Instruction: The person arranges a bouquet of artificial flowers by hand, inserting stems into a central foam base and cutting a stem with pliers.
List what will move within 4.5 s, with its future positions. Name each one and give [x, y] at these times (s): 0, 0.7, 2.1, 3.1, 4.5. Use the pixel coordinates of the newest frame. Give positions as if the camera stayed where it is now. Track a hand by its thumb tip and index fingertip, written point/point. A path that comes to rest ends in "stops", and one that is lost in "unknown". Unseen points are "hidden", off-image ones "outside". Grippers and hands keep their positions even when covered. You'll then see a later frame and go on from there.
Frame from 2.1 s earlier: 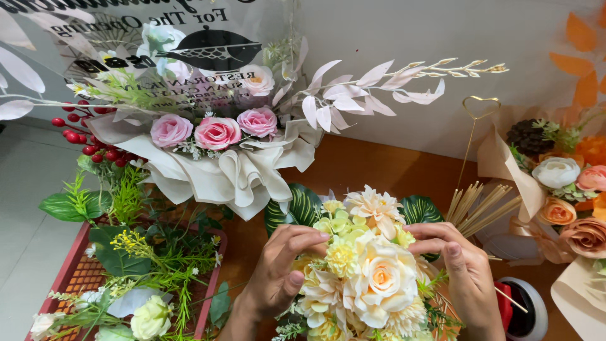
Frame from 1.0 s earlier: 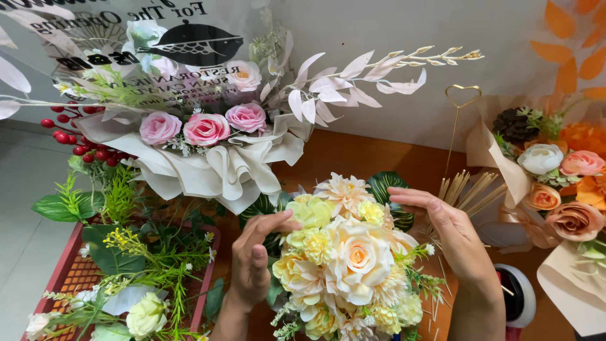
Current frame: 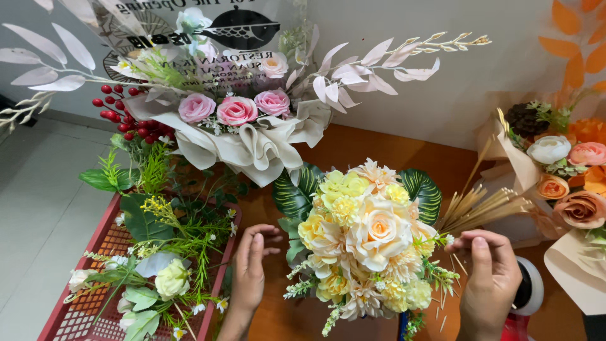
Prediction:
yellow and peach flower arrangement: [365, 242] [364, 243] [365, 241] [364, 244] [366, 190]
holder of wooden skewers with gold heart pick: [456, 218] [466, 216] [479, 219] [473, 223] [473, 223]
left hand: [260, 236]/[275, 231] [283, 250]/[286, 233] [275, 256]/[264, 244] [272, 238]/[283, 218] [281, 195]/[287, 183]
right hand: [481, 238]/[469, 236] [456, 208]/[443, 204] [449, 221]/[492, 218] [431, 266]/[423, 249] [423, 226]/[426, 214]

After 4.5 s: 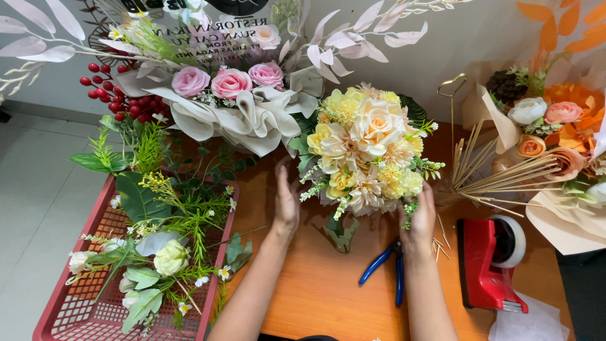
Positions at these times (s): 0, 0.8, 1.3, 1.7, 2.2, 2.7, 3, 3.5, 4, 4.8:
cream dahlia on a stem: [365, 192] [365, 192] [365, 192] [365, 192] [362, 189] [368, 190] [361, 198] [359, 201] [361, 202] [367, 212]
pale green lobed leaf sprig: [341, 234] [255, 241] [261, 242] [261, 242] [261, 242] [257, 239] stops
left hand: [281, 166]/[285, 157] [271, 202]/[262, 174] [299, 205]/[288, 181] [299, 216]/[295, 193] [256, 243]/[270, 239] [258, 261]/[256, 238] [285, 252]/[281, 231] [340, 248]/[340, 233] [333, 240]/[340, 233] [338, 238]/[341, 226]
right hand: [416, 191]/[418, 181] [284, 255]/[277, 249] [372, 225]/[372, 218] [366, 209]/[368, 203] [359, 203]/[369, 193] [361, 191]/[371, 179] [358, 206]/[366, 220] [362, 214]/[362, 212] [364, 214]/[360, 211] [375, 220]/[373, 214]

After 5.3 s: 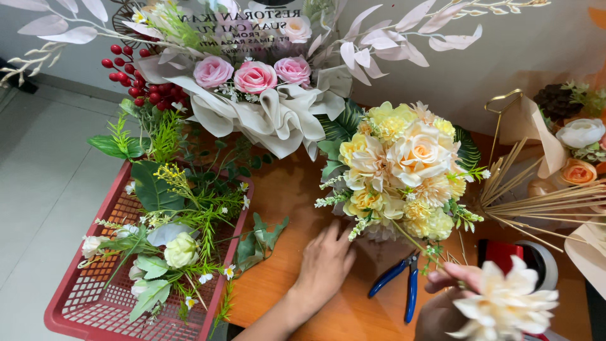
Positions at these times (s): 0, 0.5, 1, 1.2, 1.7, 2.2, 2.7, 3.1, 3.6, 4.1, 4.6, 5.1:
blue-handled pliers: [402, 277] [402, 277] [402, 277] [402, 277] [402, 277] [402, 277] [402, 277] [402, 277] [402, 277] [401, 299] outside outside
cream dahlia on a stem: [502, 303] [496, 247] [507, 246] [518, 254] [490, 239] [478, 219] [439, 209] [398, 212] [346, 184] [378, 201] [371, 209] [385, 225]
pale green lobed leaf sprig: [267, 233] [260, 233] [321, 235] [337, 233] [340, 243] [337, 244] [351, 234] [354, 226] [340, 219] [353, 221] [340, 227] [343, 233]
left hand: [349, 248]/[353, 226] [269, 267]/[271, 250] [305, 274]/[301, 250] [311, 272]/[298, 233] [309, 274]/[295, 245] [308, 274]/[299, 249] [326, 272]/[342, 270] [353, 281]/[357, 277] [341, 262]/[342, 258] [357, 271]/[359, 265] [344, 277]/[342, 273] [346, 285]/[346, 282]
right hand: [518, 317]/[447, 268] [474, 249]/[465, 235] [486, 250]/[470, 242] [494, 260]/[478, 249] [455, 251]/[440, 251] [419, 237]/[411, 221] [394, 248]/[383, 234] [367, 258]/[357, 233] [396, 297]/[410, 300] [388, 310]/[398, 274] outside/[359, 274] [341, 316]/[340, 287]

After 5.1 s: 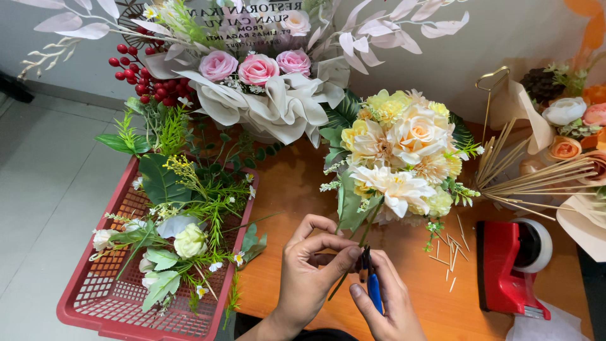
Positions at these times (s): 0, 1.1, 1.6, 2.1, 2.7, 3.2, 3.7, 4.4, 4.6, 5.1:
blue-handled pliers: [371, 282] [384, 269] [378, 256] [365, 259] stops
cream dahlia on a stem: [391, 189] [395, 194] [381, 185] [373, 177] [460, 201] [564, 243] [557, 267] [535, 259] [506, 240] [401, 167]
pale green lobed leaf sprig: [351, 205] [356, 207] [354, 203] [351, 198] [353, 191] [343, 194] [332, 196] [346, 205] [352, 207] [303, 180]
left hand: [357, 250]/[357, 249] [362, 249]/[361, 247] [357, 245]/[356, 240] [354, 235]/[354, 232] [339, 228]/[340, 214] [341, 239]/[324, 206] [336, 239]/[315, 210] [334, 242]/[309, 226] [336, 242]/[316, 228] [308, 220]/[305, 209]
right hand: [353, 283]/[350, 258] [359, 274]/[359, 267] [359, 271]/[367, 239] [369, 254]/[361, 242] [372, 249]/[384, 237] [403, 230]/[426, 228] [394, 238]/[420, 238] [381, 241]/[402, 237] [376, 241]/[390, 227] [360, 239]/[361, 226]

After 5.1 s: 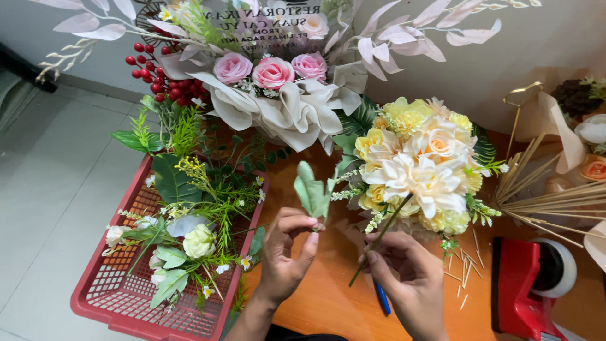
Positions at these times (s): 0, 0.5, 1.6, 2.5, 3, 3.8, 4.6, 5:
cream dahlia on a stem: [417, 184] [404, 205] [436, 199] [384, 188] [433, 201] [534, 236] [533, 274] [508, 280]
pale green lobed leaf sprig: [313, 192] [180, 209] [194, 217] stops
small green lobed leaf sprig: [257, 243] [257, 243] [315, 244] [296, 211] [296, 231] [297, 239] stops
left hand: [317, 234]/[314, 223] [197, 237]/[197, 231] [323, 262]/[305, 273] [308, 238]/[307, 231] [320, 252]/[320, 251] [381, 252]/[393, 238] [394, 213]/[400, 160] [384, 205]/[398, 167]
right hand: [369, 256]/[371, 242] [355, 253]/[357, 249] [382, 248]/[379, 244] [363, 268]/[358, 250] [390, 265]/[391, 246] [448, 246]/[453, 242] [452, 230]/[458, 228] [443, 225]/[449, 219]

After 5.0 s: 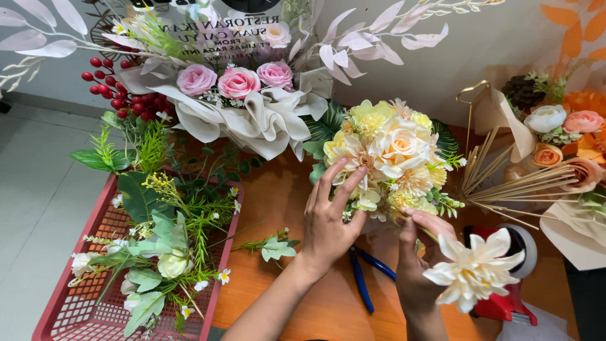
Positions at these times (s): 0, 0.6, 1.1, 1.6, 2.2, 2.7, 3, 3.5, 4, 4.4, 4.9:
cream dahlia on a stem: [472, 269] [405, 206] [398, 199] [400, 212] [401, 196] [385, 200] [370, 198] [392, 207] [376, 203] [385, 192] [374, 199]
left hand: [355, 207]/[364, 170] [349, 212]/[371, 188] [354, 212]/[365, 193] [360, 214]/[364, 192] [356, 212]/[365, 191] [359, 212]/[356, 200] [365, 209]/[356, 194] [357, 209]/[365, 189] stops
right hand: [411, 222]/[416, 216] [387, 209]/[388, 188] [391, 204]/[387, 194] [381, 219]/[385, 198] [394, 211]/[393, 209] [384, 218]/[381, 206] [388, 206]/[384, 202] [377, 207]/[384, 206] [373, 211]/[382, 204] [379, 193]/[385, 198] [388, 207]/[379, 206]

